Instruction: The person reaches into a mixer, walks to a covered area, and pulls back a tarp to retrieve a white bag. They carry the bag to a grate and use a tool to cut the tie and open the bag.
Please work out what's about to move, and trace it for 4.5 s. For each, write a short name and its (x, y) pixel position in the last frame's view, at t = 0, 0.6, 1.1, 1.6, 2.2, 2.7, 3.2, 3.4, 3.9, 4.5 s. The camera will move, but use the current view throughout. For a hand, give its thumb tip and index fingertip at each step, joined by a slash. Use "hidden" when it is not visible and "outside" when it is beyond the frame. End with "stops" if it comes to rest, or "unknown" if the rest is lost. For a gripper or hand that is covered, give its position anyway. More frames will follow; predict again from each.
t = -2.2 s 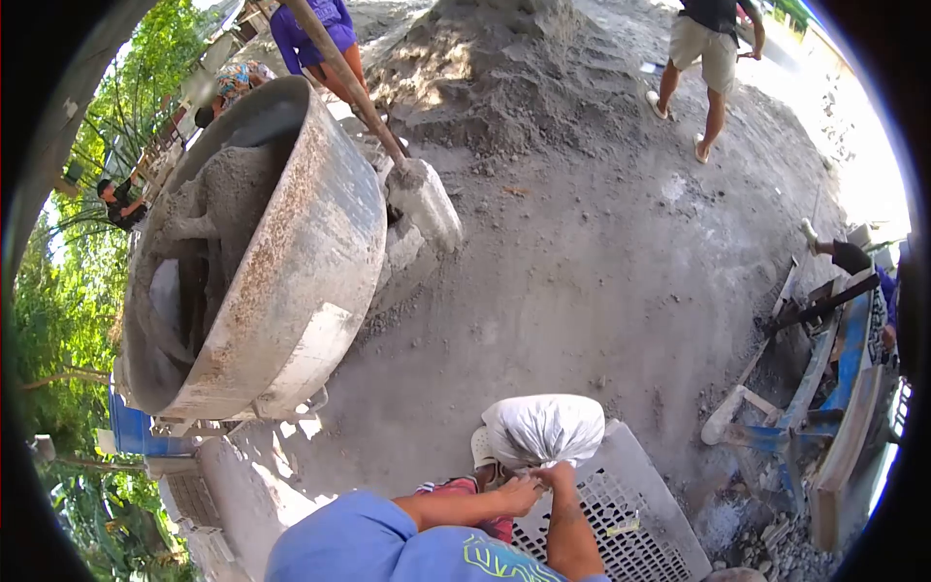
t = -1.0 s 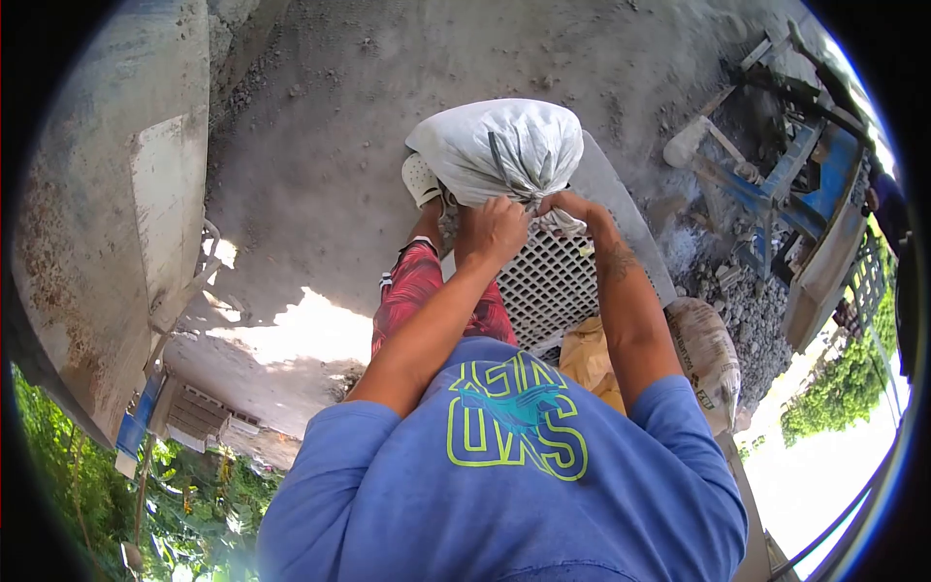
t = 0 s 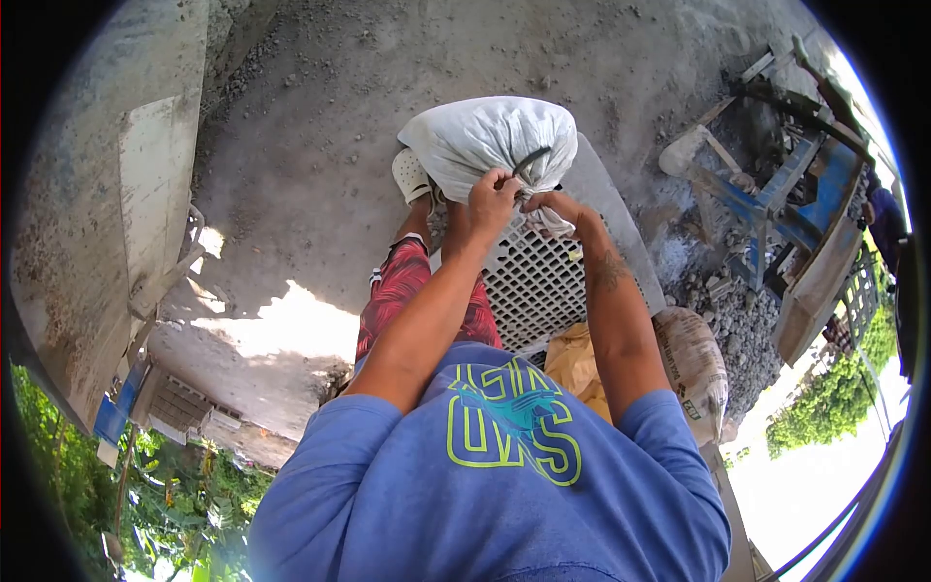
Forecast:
thin dark tie strip: (519, 175) (504, 183) (508, 205) (524, 197) (525, 203) (530, 218) (537, 215) (535, 213) (529, 214) (524, 205)
left hand: (514, 180)/(511, 182) (496, 181)/(498, 190) (507, 206)/(516, 211) (469, 191)/(502, 184) (513, 196)/(509, 202) (517, 202)/(522, 205) (512, 198)/(520, 196) (513, 195)/(521, 197) (513, 197)/(518, 198) (520, 200)/(522, 204)
right hand: (528, 206)/(524, 213) (533, 204)/(529, 210) (531, 203)/(529, 211) (530, 212)/(525, 217) (524, 209)/(522, 213) (529, 221)/(545, 200) (539, 211)/(543, 200) (538, 210)/(540, 199) (540, 209)/(532, 195) (535, 206)/(531, 194)

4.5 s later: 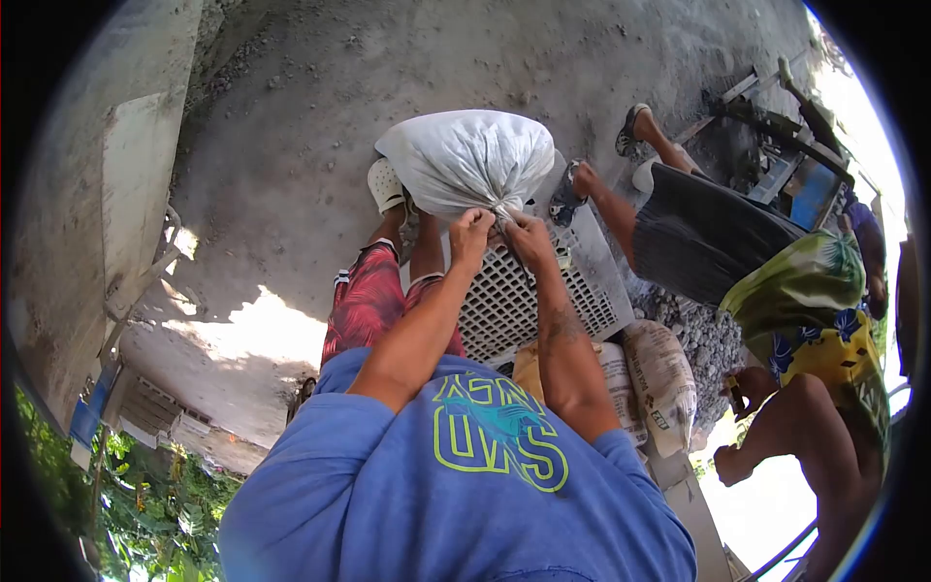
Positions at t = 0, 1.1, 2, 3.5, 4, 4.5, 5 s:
thin dark tie strip: (496, 221) (488, 235) (497, 235) (490, 219) (487, 199) (485, 233) (596, 249)
left hand: (492, 216)/(494, 220) (481, 209)/(481, 213) (485, 209)/(484, 215) (484, 217)/(486, 225) (477, 208)/(473, 200) (443, 220)/(442, 210) (421, 220)/(420, 214)
right hand: (506, 222)/(504, 210) (506, 223)/(504, 208) (508, 222)/(504, 211) (505, 227)/(509, 212) (491, 212)/(492, 193) (488, 248)/(476, 255) (585, 255)/(575, 260)

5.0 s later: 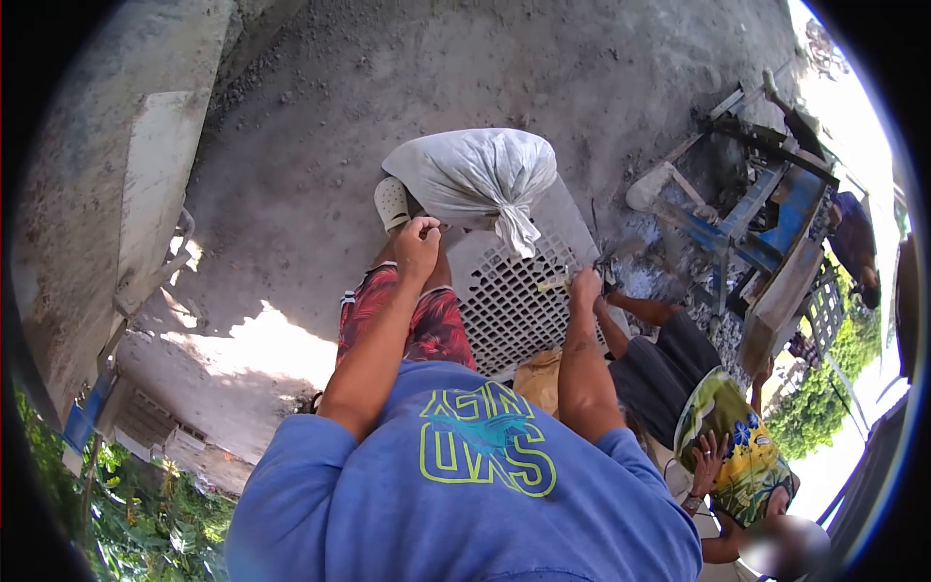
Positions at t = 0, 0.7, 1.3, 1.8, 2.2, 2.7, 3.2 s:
white woven sack: (474, 176) (486, 166) (506, 180) (514, 161) (459, 65) (471, 114) (480, 115)
thin dark tie strip: (596, 260) (548, 215) (587, 183) (427, 121) (282, 48) (346, 52) (530, 70)
left hand: (437, 230)/(436, 224) (494, 237)/(508, 222) (472, 261)/(492, 231) (482, 254)/(493, 242) (460, 188)/(478, 170) (450, 230)/(482, 220) (443, 222)/(463, 208)
right hand: (586, 265)/(577, 271) (544, 223)/(532, 222) (581, 193)/(571, 189) (423, 133)/(424, 123) (282, 64)/(305, 73) (349, 55)/(362, 60) (513, 100)/(510, 89)

